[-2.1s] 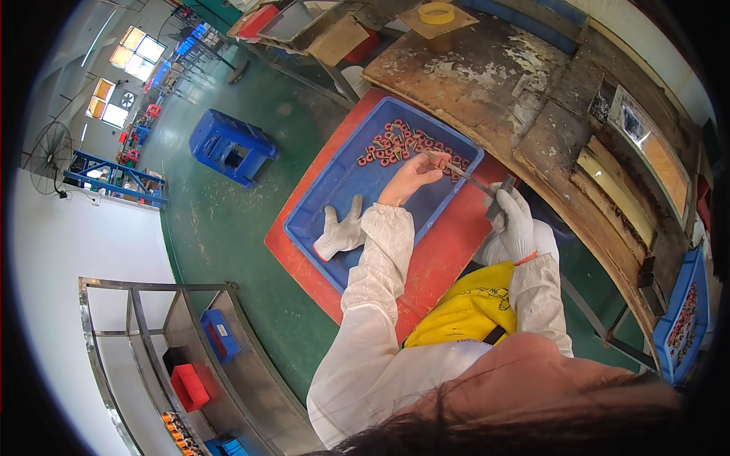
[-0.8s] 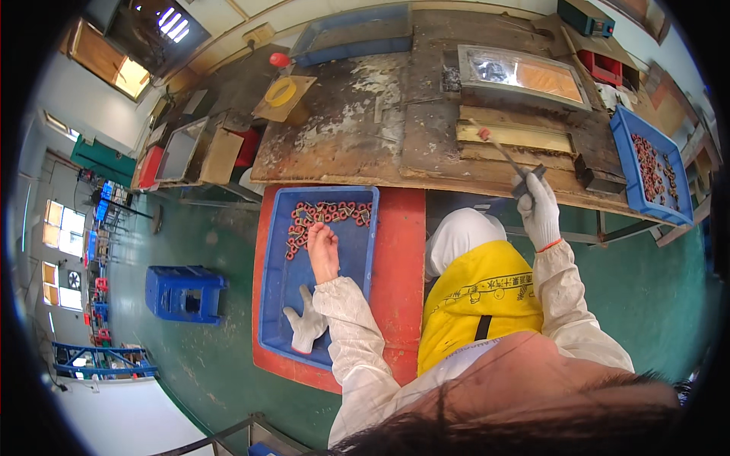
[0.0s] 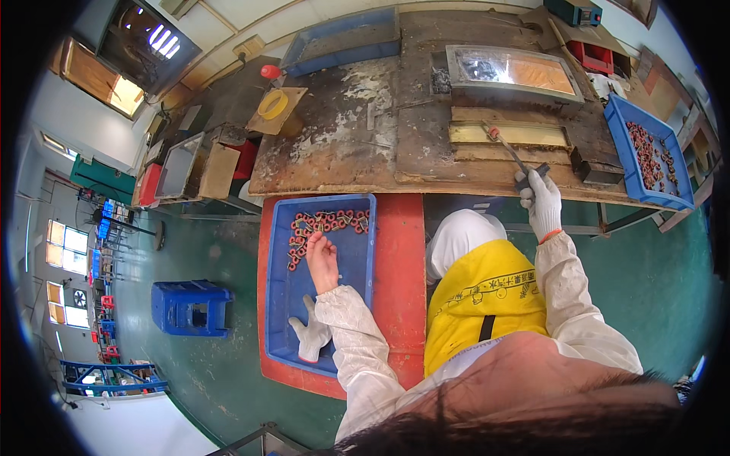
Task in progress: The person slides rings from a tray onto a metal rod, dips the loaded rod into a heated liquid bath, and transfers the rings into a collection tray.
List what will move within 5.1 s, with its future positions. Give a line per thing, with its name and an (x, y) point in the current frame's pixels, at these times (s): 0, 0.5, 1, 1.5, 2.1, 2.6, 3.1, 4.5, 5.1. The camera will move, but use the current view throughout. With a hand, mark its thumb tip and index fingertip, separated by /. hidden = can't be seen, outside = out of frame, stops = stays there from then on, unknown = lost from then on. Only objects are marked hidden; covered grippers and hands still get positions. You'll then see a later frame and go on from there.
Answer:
metal rod with cross handle: (514, 156) (514, 157) (525, 146) (583, 100) (577, 98) (577, 99) (578, 99) (578, 99) (583, 93)
pair of red wire-wound rings: (494, 133) (494, 134) (503, 121) (567, 75) (561, 82) (560, 84) (561, 83) (563, 83) (569, 75)
right hand: (535, 172)/(529, 169) (534, 173)/(529, 171) (550, 165)/(542, 161) (604, 118)/(598, 113) (598, 119)/(593, 115) (597, 119)/(592, 116) (597, 119)/(592, 116) (597, 119)/(592, 116) (604, 118)/(598, 113)

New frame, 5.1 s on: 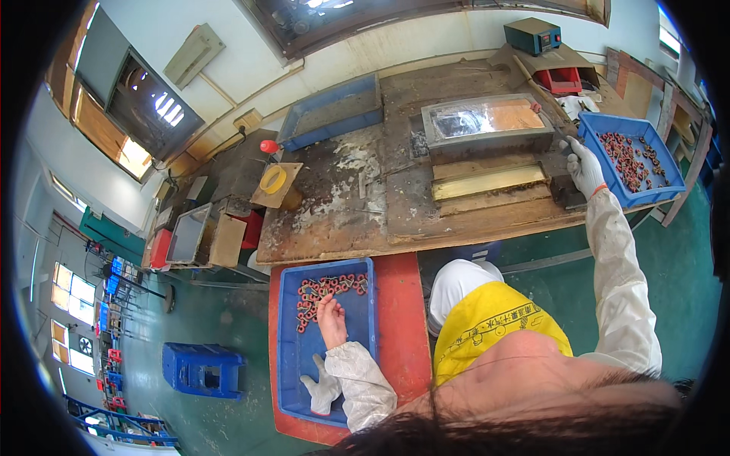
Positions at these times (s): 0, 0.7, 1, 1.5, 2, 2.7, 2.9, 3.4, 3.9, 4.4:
metal rod with cross handle: (552, 122) (540, 87) (538, 91) (536, 96) (523, 70) (552, 80) (615, 102) (641, 174) (628, 145) (371, 243)
pair of red wire-wound rings: (536, 108) (498, 73) (495, 78) (483, 82) (437, 55) (500, 56) (590, 79) (625, 164) hidden hidden
right hand: (575, 139)/(570, 137) (601, 106)/(588, 112) (603, 112)/(585, 113) (601, 113)/(577, 110) (606, 91)/(571, 90) (609, 104)/(583, 95) (647, 131)/(635, 124) (659, 183)/(656, 185) (649, 159)/(642, 157) (414, 246)/(404, 246)

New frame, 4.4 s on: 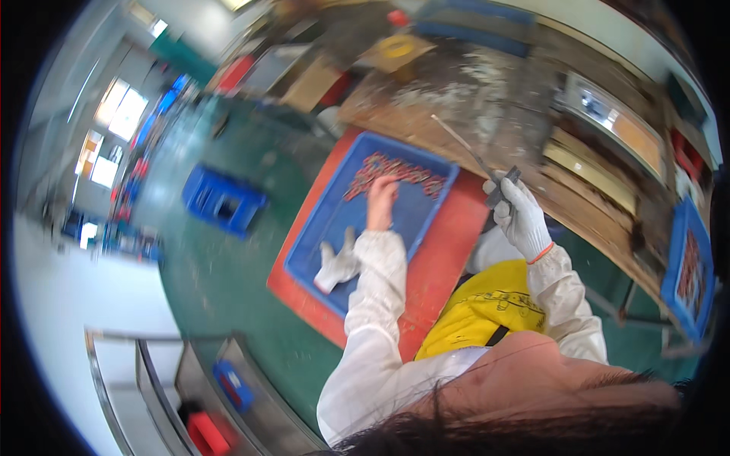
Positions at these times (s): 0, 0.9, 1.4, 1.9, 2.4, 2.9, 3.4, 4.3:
metal rod with cross handle: (473, 155) (444, 176) (443, 170) (443, 173) (434, 178) (435, 177) (435, 179) (426, 189)
left hand: (396, 184)/(395, 178) (370, 179)/(358, 174) (374, 171)/(369, 163) (369, 187)/(369, 179) (369, 215)/(369, 209) (369, 223)/(370, 211) (375, 226)/(371, 217) (379, 222)/(372, 216)
right hand: (511, 183)/(501, 177) (479, 190)/(469, 187) (482, 187)/(472, 183) (478, 189)/(469, 185) (475, 194)/(465, 191) (472, 197)/(463, 193) (473, 196)/(464, 192) (467, 200)/(458, 198)

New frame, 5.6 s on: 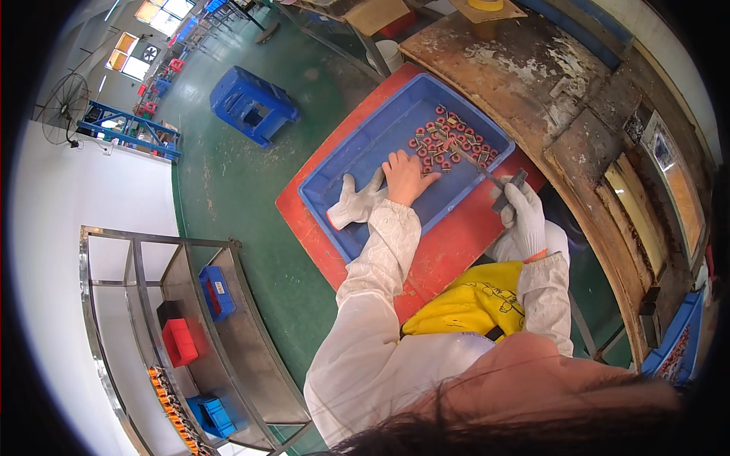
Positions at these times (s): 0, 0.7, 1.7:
red wire-wound ring: (425, 170) (450, 145) (451, 155)
red wire-wound ring: hidden (422, 139) (444, 150)
left hand: (432, 175)/(417, 169) (423, 149)/(421, 141) (443, 166)/(446, 144)

